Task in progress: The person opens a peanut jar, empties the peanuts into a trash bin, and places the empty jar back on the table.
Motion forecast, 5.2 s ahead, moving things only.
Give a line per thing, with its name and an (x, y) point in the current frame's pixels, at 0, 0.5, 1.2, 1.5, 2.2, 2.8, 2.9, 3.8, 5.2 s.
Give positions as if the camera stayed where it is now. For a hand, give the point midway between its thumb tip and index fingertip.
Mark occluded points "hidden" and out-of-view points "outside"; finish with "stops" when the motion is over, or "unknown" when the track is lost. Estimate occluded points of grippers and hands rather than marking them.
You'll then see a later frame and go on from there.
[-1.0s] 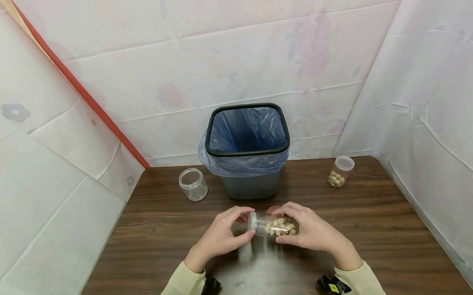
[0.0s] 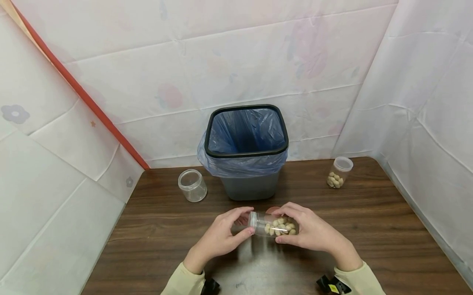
clear plastic peanut jar: (276, 225) (276, 224) (276, 225) (276, 225) (276, 225) (279, 222) (282, 220) stops
right hand: (268, 229) (268, 228) (268, 229) (268, 229) (268, 229) (273, 226) (275, 224) (279, 221) (279, 222)

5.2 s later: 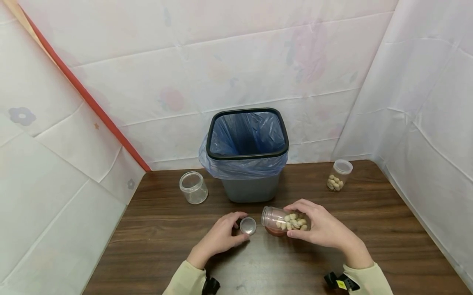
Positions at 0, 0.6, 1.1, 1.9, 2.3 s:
clear plastic peanut jar: (285, 220) (292, 216) (313, 182) (316, 143) (307, 134)
left hand: (242, 227) (216, 204) (196, 155) (215, 138) (215, 139)
right hand: (279, 224) (286, 219) (307, 187) (312, 148) (302, 135)

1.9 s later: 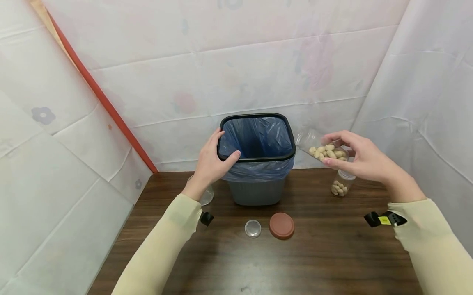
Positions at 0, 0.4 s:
clear plastic peanut jar: (322, 147) (313, 138)
right hand: (318, 153) (309, 139)

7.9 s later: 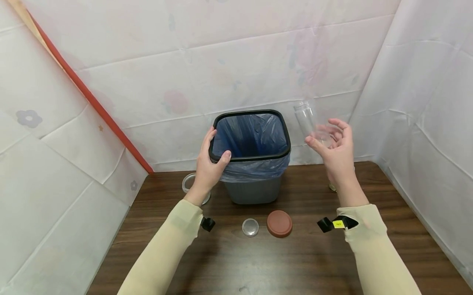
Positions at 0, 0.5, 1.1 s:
clear plastic peanut jar: (310, 125) (316, 142) (315, 161)
right hand: (313, 130) (313, 146) (310, 162)

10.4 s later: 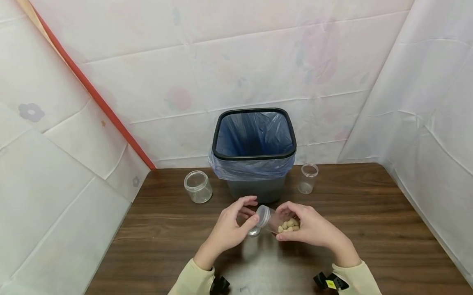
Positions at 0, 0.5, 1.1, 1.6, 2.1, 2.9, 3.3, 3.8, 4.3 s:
left hand: (253, 209) (258, 218) (259, 222) (258, 222) (258, 223) (256, 222) (256, 222) (255, 219) (253, 215)

